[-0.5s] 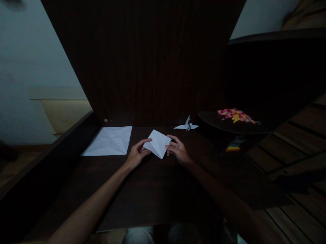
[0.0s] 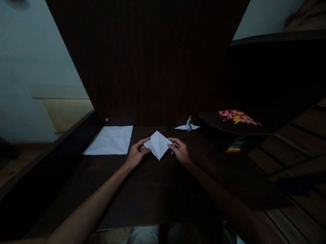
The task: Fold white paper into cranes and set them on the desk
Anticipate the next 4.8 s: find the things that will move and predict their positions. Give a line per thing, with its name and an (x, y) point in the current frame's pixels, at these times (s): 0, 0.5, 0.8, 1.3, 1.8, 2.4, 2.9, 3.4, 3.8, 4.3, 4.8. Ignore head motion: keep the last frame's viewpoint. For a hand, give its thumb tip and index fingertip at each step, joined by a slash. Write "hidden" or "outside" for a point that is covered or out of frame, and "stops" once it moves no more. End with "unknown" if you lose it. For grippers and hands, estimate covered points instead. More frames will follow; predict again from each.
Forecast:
partly folded white paper: (158, 145) (160, 151) (159, 151) (160, 150) (159, 148) (162, 151) (161, 151) (157, 148) (161, 142) (160, 149) (160, 149)
left hand: (152, 150)/(151, 139) (151, 156)/(154, 144) (152, 157)/(154, 144) (153, 155)/(154, 143) (152, 150)/(152, 141) (154, 150)/(153, 140) (153, 149)/(153, 140) (150, 144)/(150, 142) (149, 146)/(150, 143) (152, 154)/(152, 145) (154, 153)/(155, 155)
right hand: (169, 145)/(168, 140) (171, 142)/(168, 138) (171, 143)/(168, 135) (171, 143)/(167, 140) (174, 140)/(169, 141) (169, 147)/(168, 142) (170, 150)/(165, 144) (172, 149)/(165, 143) (167, 143)/(168, 146) (169, 144)/(172, 144) (170, 144)/(172, 144)

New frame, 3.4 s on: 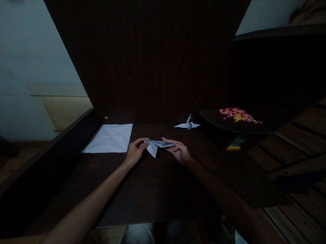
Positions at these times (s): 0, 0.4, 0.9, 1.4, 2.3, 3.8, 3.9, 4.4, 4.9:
partly folded white paper: (157, 146) (161, 141) (160, 147) (160, 147) (160, 147) (158, 146) (159, 146) (160, 145) (158, 147)
left hand: (149, 143)/(149, 140) (149, 144)/(150, 141) (152, 153)/(151, 143) (153, 151)/(154, 153) (158, 156)/(155, 162) (160, 157)/(159, 157) (160, 157)/(159, 158) (159, 156)/(154, 152) (160, 161)/(158, 149)
right hand: (172, 147)/(165, 142) (167, 142)/(168, 145) (169, 142)/(172, 142) (169, 142)/(172, 142) (167, 144)/(169, 141) (162, 152)/(162, 146) (163, 152)/(163, 146) (163, 149)/(164, 144) (164, 148)/(164, 150)

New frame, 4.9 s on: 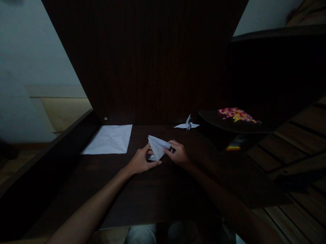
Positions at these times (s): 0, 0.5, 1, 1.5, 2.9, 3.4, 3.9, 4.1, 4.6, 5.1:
partly folded white paper: (158, 148) (155, 155) (159, 155) (159, 153) stops
left hand: (160, 161)/(158, 149) (142, 141)/(141, 146) (151, 153)/(153, 150) (155, 154)/(152, 144) (157, 163)/(159, 151) (158, 163)/(160, 153) (156, 157)/(158, 154) (157, 158)/(159, 154) (157, 161)/(161, 157) (157, 162)/(161, 158)
right hand: (164, 149)/(164, 151) (168, 152)/(160, 153) (169, 153)/(160, 150) (164, 151)/(163, 141) (167, 150)/(161, 148) (169, 149)/(161, 144) (167, 152)/(163, 149) (164, 152)/(163, 149) stops

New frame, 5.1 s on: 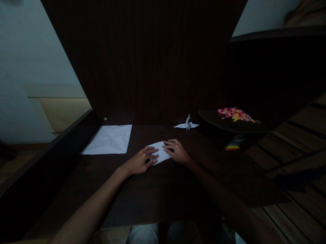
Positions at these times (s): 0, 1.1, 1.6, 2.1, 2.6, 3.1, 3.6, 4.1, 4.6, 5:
partly folded white paper: (159, 152) (157, 152) (157, 152) (157, 151) (157, 151) (157, 152) (157, 150) (158, 153) (157, 147) (153, 140)
left hand: (156, 162)/(161, 158) (152, 159)/(157, 150) (153, 162)/(154, 150) (153, 153)/(154, 153) (152, 155)/(156, 153) (155, 157)/(156, 153) (149, 156)/(158, 154) (151, 158)/(161, 158) (159, 155)/(158, 147) (156, 149)/(149, 141)
right hand: (164, 149)/(161, 148) (161, 160)/(158, 150) (167, 153)/(162, 154) (163, 153)/(160, 150) (162, 153)/(160, 153) (163, 153)/(161, 153) (164, 150)/(162, 145) (162, 151)/(163, 145) (163, 148)/(158, 144) (159, 162)/(154, 145)

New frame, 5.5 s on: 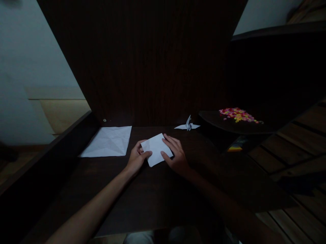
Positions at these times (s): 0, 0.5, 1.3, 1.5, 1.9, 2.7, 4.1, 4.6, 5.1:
partly folded white paper: (156, 149) (160, 158) (162, 159) (162, 160) (163, 164) (157, 146) (161, 152) (157, 153) (159, 160)
left hand: (153, 152)/(148, 142) (157, 155)/(156, 148) (159, 156)/(156, 148) (160, 158)/(156, 148) (160, 163)/(156, 151) (154, 154)/(151, 142) (161, 166)/(160, 152) (159, 159)/(156, 150) (160, 158)/(161, 154)
right hand: (163, 154)/(162, 140) (162, 153)/(163, 149) (162, 151)/(162, 149) (163, 147)/(161, 151) (161, 154)/(161, 147) (167, 150)/(164, 141) (166, 147)/(167, 143) (163, 151)/(163, 148) (161, 157)/(159, 149)

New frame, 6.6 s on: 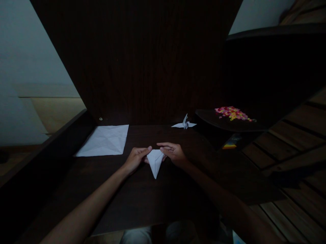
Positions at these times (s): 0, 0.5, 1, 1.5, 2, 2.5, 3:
left hand: (152, 148)/(156, 154) (153, 156)/(156, 148) (153, 149)/(152, 151) (154, 152)/(152, 145) (152, 151)/(152, 148) (154, 152)/(154, 151) (153, 153)/(153, 155)
right hand: (160, 149)/(156, 145) (161, 147)/(158, 144) (160, 150)/(163, 144) (160, 152)/(157, 145) stops

